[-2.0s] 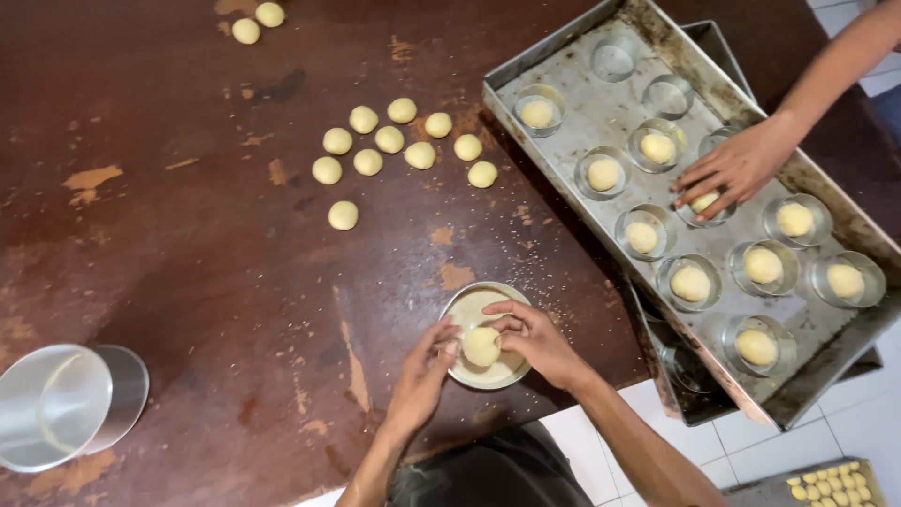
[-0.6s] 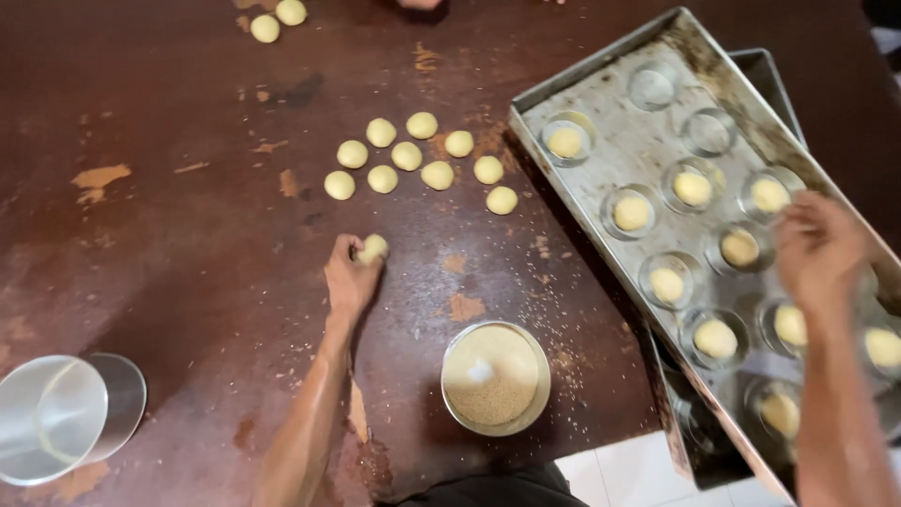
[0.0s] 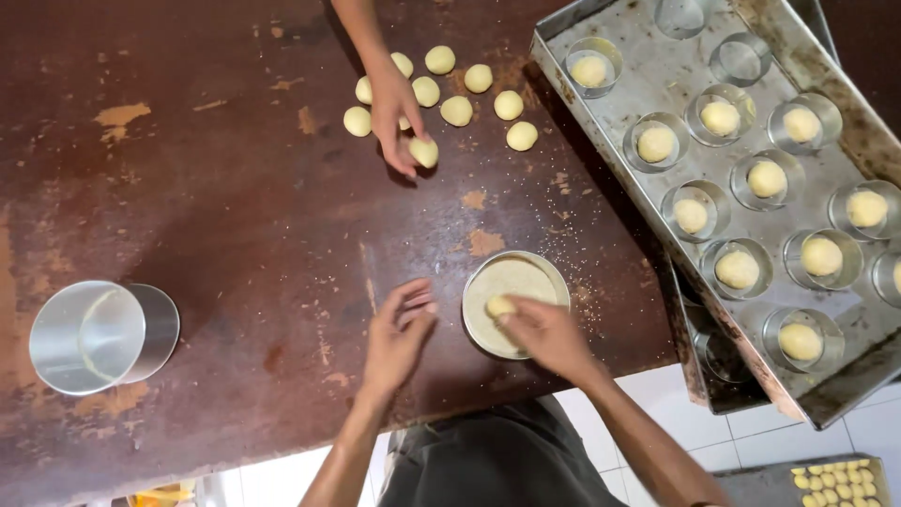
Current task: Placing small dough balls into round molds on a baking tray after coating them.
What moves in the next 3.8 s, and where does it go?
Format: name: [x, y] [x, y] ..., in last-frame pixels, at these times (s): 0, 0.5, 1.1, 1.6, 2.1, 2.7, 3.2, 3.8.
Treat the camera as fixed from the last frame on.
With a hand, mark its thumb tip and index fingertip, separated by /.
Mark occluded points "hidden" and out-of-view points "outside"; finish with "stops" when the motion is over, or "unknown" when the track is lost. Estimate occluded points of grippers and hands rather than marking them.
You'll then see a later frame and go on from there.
yellow dough ball: [500, 307] [485, 308] [744, 39] [710, 35] stops
yellow dough ball: [422, 151] [422, 151] [422, 151] [422, 151] [421, 169] [511, 311] [499, 330] [509, 272]
left hand: [439, 315]/[428, 285] [418, 331]/[419, 312] [408, 289]/[398, 268] [408, 241]/[395, 225] [423, 194]/[411, 182] [463, 330]/[442, 283] [433, 334]/[431, 316] [460, 296]/[482, 273]
right hand: [505, 321]/[502, 311] [506, 304]/[485, 283] [727, 79]/[742, 39] [704, 68]/[722, 57] [694, 131]/[681, 133] [516, 331]/[510, 313] [504, 345]/[502, 336] [503, 311]/[498, 260]

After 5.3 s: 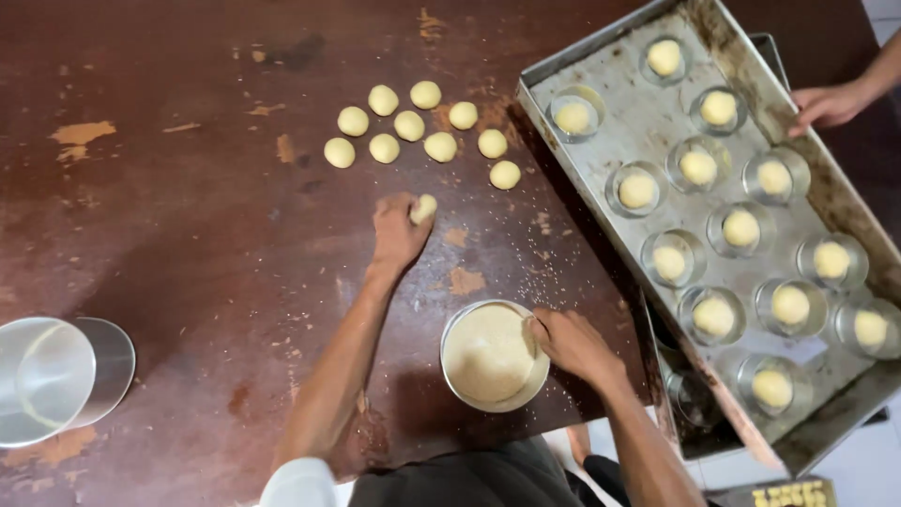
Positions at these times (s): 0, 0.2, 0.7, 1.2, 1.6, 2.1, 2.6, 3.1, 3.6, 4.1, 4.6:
yellow dough ball: [422, 210] [445, 265] [494, 342] [467, 325] [479, 311] [493, 308] [681, 300] [743, 295] [749, 307] stops
yellow dough ball: hidden hidden hidden [426, 186] [426, 186] [426, 186] [426, 186] [426, 186] [457, 225] [492, 293] [461, 283]
round metal bowl of coating: [494, 355] [505, 319] [496, 297] stops
left hand: [432, 219]/[417, 209] [456, 277]/[434, 243] [487, 351]/[474, 312] [395, 349]/[387, 326] [432, 333]/[427, 312] [453, 303]/[476, 293] [446, 306]/[436, 276] [426, 198]/[412, 184] [462, 239]/[452, 208] [446, 351]/[425, 313] [387, 360]/[378, 339]
right hand: [531, 326]/[531, 331] [552, 313]/[553, 330] [508, 345]/[498, 315] [472, 335]/[467, 330] [491, 313]/[480, 288] [493, 331]/[491, 279] [658, 317]/[670, 278] [743, 311]/[754, 281] [693, 303]/[705, 275] [497, 306]/[489, 282] [471, 298]/[463, 290]

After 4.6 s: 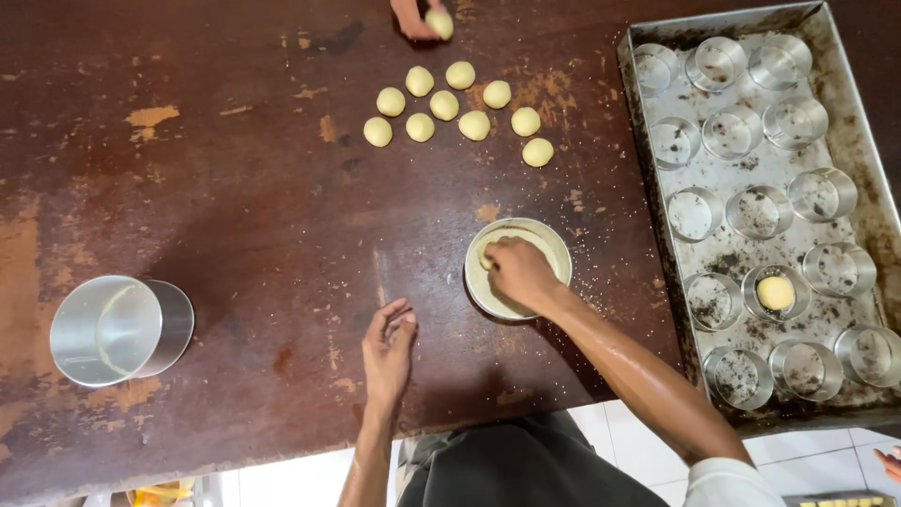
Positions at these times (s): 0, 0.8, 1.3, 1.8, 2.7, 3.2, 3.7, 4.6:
yellow dough ball: [487, 256] [577, 303] [726, 298] [716, 294] stops
yellow dough ball: [536, 152] [536, 152] [536, 152] [551, 142] [498, 283] [543, 274] [757, 389] [678, 361]
left hand: [413, 320]/[406, 301] [533, 307]/[543, 285] [457, 217]/[452, 199] [549, 146]/[538, 141] [436, 323]/[421, 298] [415, 323]/[411, 302] [431, 284]/[426, 264] [393, 138]/[391, 134]
right hand: [497, 271]/[489, 263] [568, 320]/[577, 283] [726, 306]/[743, 283] [744, 279]/[756, 261] [503, 295]/[495, 284] [571, 280]/[560, 256] [766, 396]/[766, 374] [777, 356]/[788, 347]

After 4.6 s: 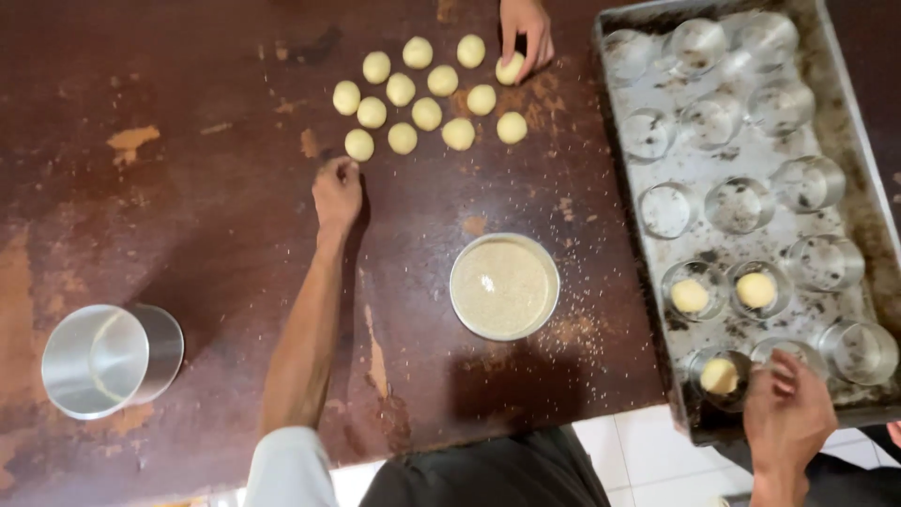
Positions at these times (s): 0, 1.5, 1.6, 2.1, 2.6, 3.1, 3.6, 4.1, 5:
yellow dough ball: [359, 144] [488, 317] [477, 308] [637, 303] [760, 379] [744, 363] [732, 365] stops
yellow dough ball: [403, 138] [403, 138] [403, 138] [403, 138] [403, 138] [403, 138] [402, 160] [516, 354] [531, 318]
left hand: [351, 172]/[349, 167] [404, 384]/[398, 356] [389, 381]/[387, 356] [388, 361]/[387, 340] [413, 340]/[409, 318] [410, 314]/[405, 297] [406, 164]/[390, 165] [506, 358]/[508, 318] [402, 370]/[401, 348]
right hand: [764, 370]/[775, 358] [501, 338]/[491, 336] [490, 334]/[485, 330] [677, 301]/[643, 280] [780, 379]/[773, 362] [762, 366]/[763, 357] [726, 365]/[735, 352] [552, 365]/[545, 324] [547, 317]/[530, 294]

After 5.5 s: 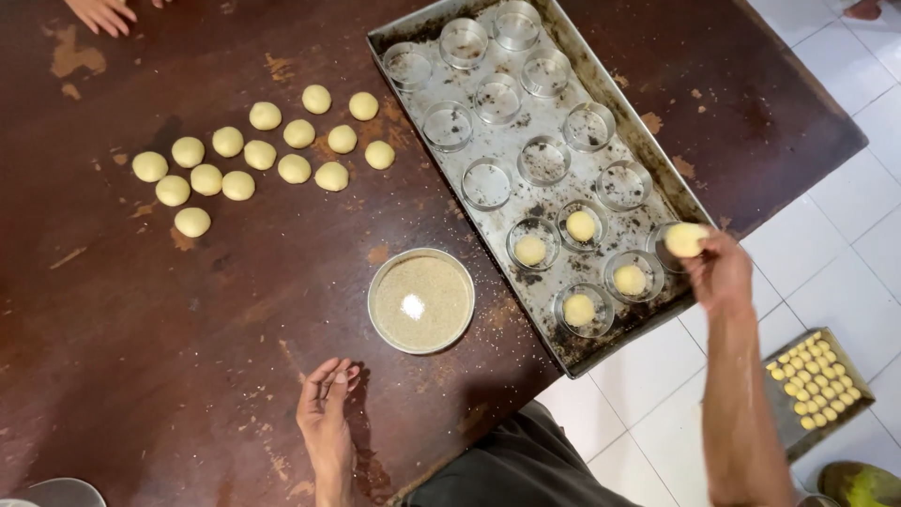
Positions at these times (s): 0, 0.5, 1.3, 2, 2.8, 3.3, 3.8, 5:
yellow dough ball: [331, 176] [331, 176] [347, 178] [413, 399] [433, 287] [572, 201] [620, 174] [636, 175]
yellow dough ball: [191, 221] [191, 221] [191, 221] [191, 221] [191, 221] [191, 221] [191, 221] [374, 325]
left hand: [341, 377]/[338, 361] [333, 341]/[323, 325] [348, 185]/[335, 172] [392, 380]/[401, 387] [359, 414]/[348, 392] [347, 394]/[343, 375] [302, 333]/[297, 320] [384, 341]/[359, 303]
right hand: [703, 241]/[694, 227] [683, 232]/[692, 218] [673, 276]/[683, 265] [416, 429]/[401, 391] [409, 336]/[428, 314] [592, 187]/[576, 179] [630, 157]/[628, 158] [453, 317]/[436, 306]

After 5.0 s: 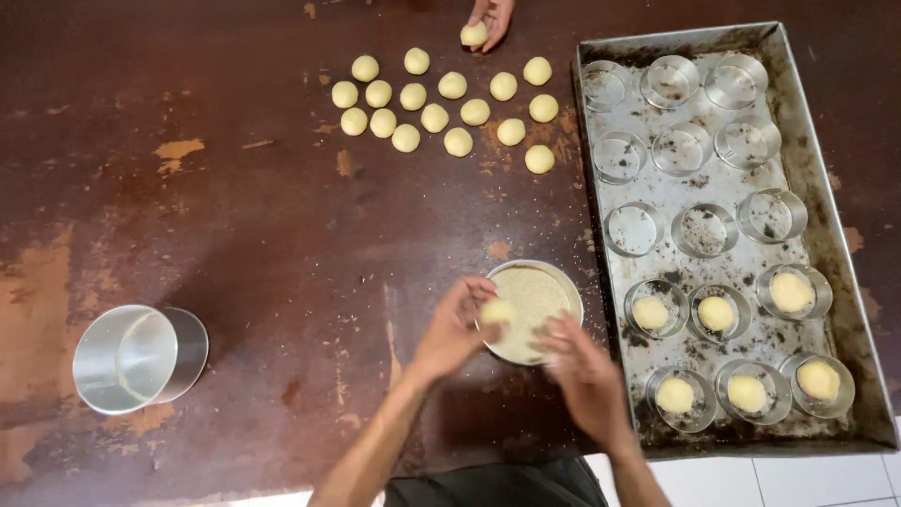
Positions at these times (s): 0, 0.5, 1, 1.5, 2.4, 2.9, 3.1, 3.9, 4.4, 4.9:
yellow dough ball: [496, 313] [486, 398] [534, 300] [623, 247] [629, 217] stops
yellow dough ball: [539, 159] [539, 159] [539, 159] [539, 159] [545, 146] [543, 324] [520, 319] [524, 323] [712, 203] [702, 195]
left hand: [497, 331]/[492, 287] [468, 364]/[474, 371] [428, 370]/[430, 358] [415, 354]/[418, 343] [558, 155]/[541, 143] [531, 344]/[524, 292] [447, 346]/[435, 319] [477, 308]/[504, 300] [470, 275]/[469, 254] [471, 142]/[454, 132]
right hand: [573, 342]/[559, 324] [500, 400]/[490, 377] [510, 341]/[522, 320] [650, 244]/[636, 224] [685, 234]/[692, 215] [564, 329]/[559, 302] [533, 332]/[525, 306] [554, 316]/[538, 298] [713, 211]/[722, 188] [706, 203]/[711, 185]

